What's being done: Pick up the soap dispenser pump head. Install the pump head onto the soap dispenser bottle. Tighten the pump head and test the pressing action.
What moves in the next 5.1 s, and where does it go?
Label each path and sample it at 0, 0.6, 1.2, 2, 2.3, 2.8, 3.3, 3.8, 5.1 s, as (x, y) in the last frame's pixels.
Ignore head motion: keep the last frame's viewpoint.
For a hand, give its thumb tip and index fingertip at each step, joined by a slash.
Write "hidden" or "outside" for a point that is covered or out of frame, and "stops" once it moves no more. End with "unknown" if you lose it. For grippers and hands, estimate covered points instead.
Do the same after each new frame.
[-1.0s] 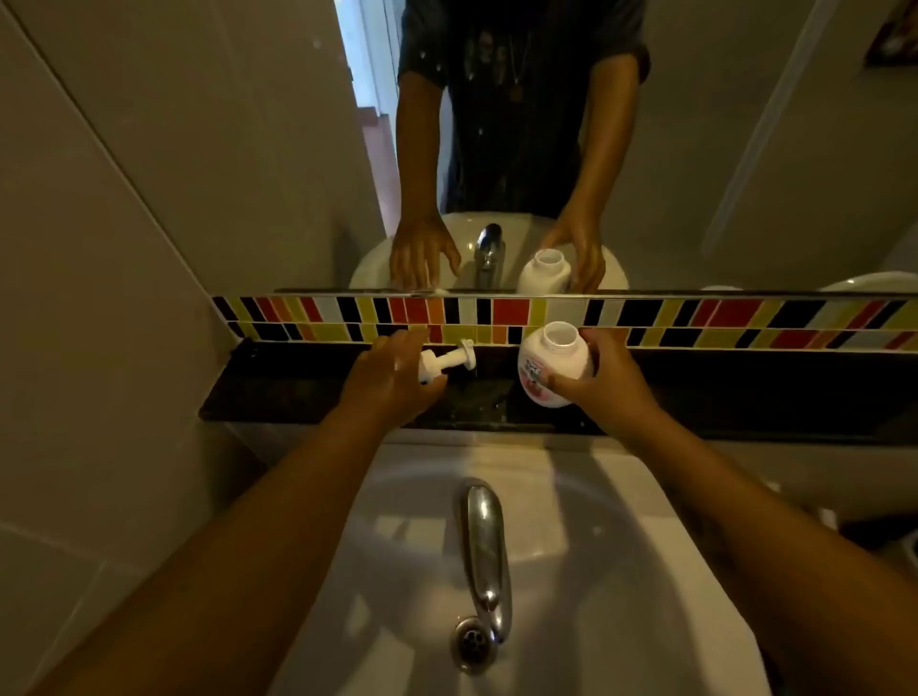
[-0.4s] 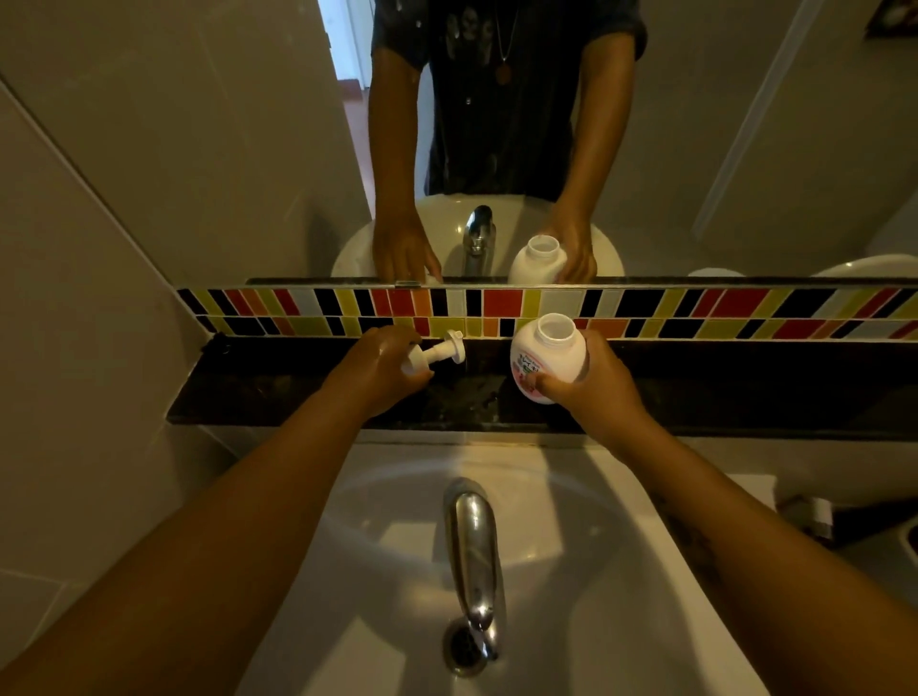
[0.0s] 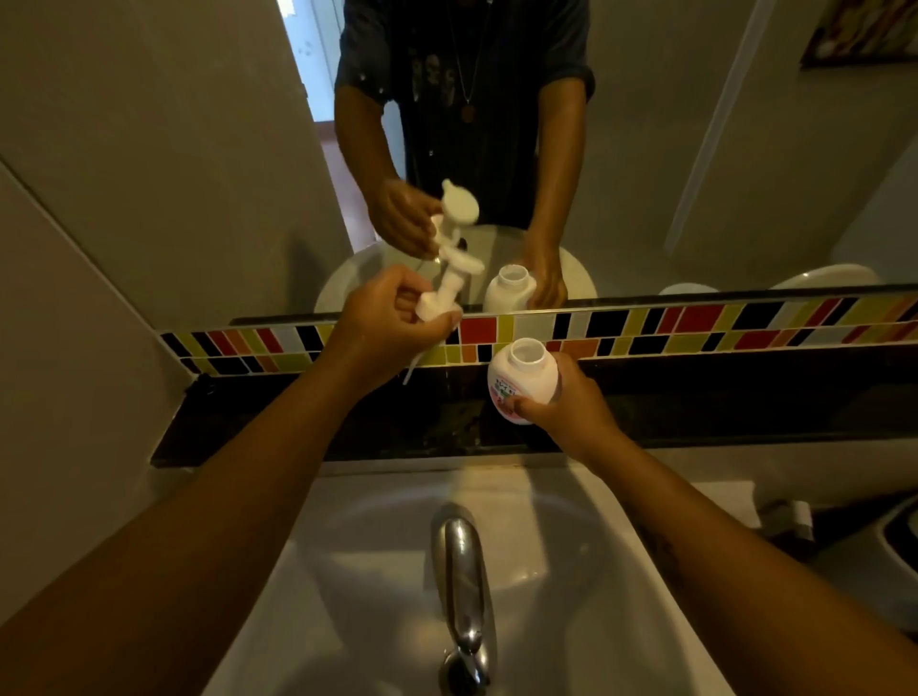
white pump head: (445, 291) (497, 267) (529, 332) (530, 333) (532, 332) stops
left hand: (456, 315)/(435, 292) (508, 284)/(484, 270) (537, 359)/(512, 316) (523, 397)/(520, 336) (525, 397)/(509, 345) (519, 397)/(511, 349) (526, 395)/(509, 352) (530, 391)/(508, 355) (535, 393)/(508, 355)
right hand: (505, 402)/(530, 358) (502, 398)/(530, 358) (504, 395)/(540, 360) (515, 362)/(525, 316) (511, 357)/(539, 319) (518, 365)/(522, 322) (508, 360)/(521, 322) (507, 358)/(538, 313) (516, 356)/(533, 318)

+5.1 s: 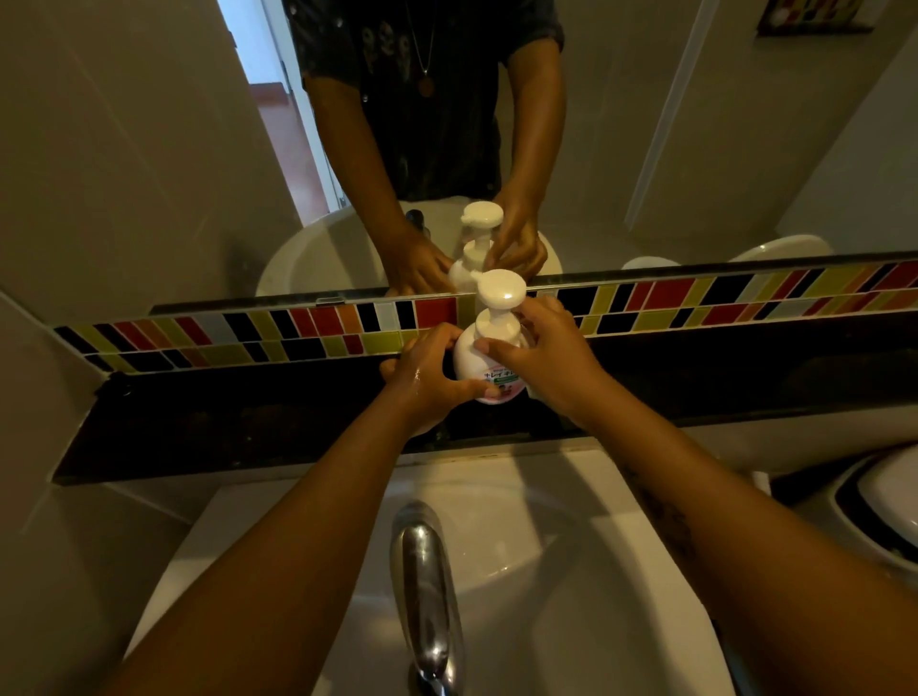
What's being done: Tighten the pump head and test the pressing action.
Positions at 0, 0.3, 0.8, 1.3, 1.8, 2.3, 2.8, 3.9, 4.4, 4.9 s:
white pump head: (499, 310) (499, 310) (499, 318) (496, 322) (495, 324) (485, 328) (487, 330) (477, 322) (482, 329) (459, 323)
white soap bottle with pink label: (492, 366) (492, 367) (493, 373) (488, 376) (484, 375) (478, 381) (483, 383) (482, 380) (479, 381) (458, 378)
left hand: (500, 380)/(470, 339) (494, 387)/(473, 342) (486, 391)/(472, 346) (483, 396)/(470, 354) (485, 389)/(469, 351) (490, 400)/(476, 338) (489, 405)/(474, 351) (485, 404)/(463, 350) (482, 413)/(436, 323) (439, 393)/(425, 340)
right hand: (478, 341)/(496, 299) (484, 347)/(490, 291) (477, 353)/(488, 306) (462, 350)/(483, 297) (465, 344)/(485, 316) (466, 348)/(485, 321) (470, 348)/(507, 268) (474, 336)/(466, 280) (491, 371)/(521, 291) (473, 387)/(479, 335)

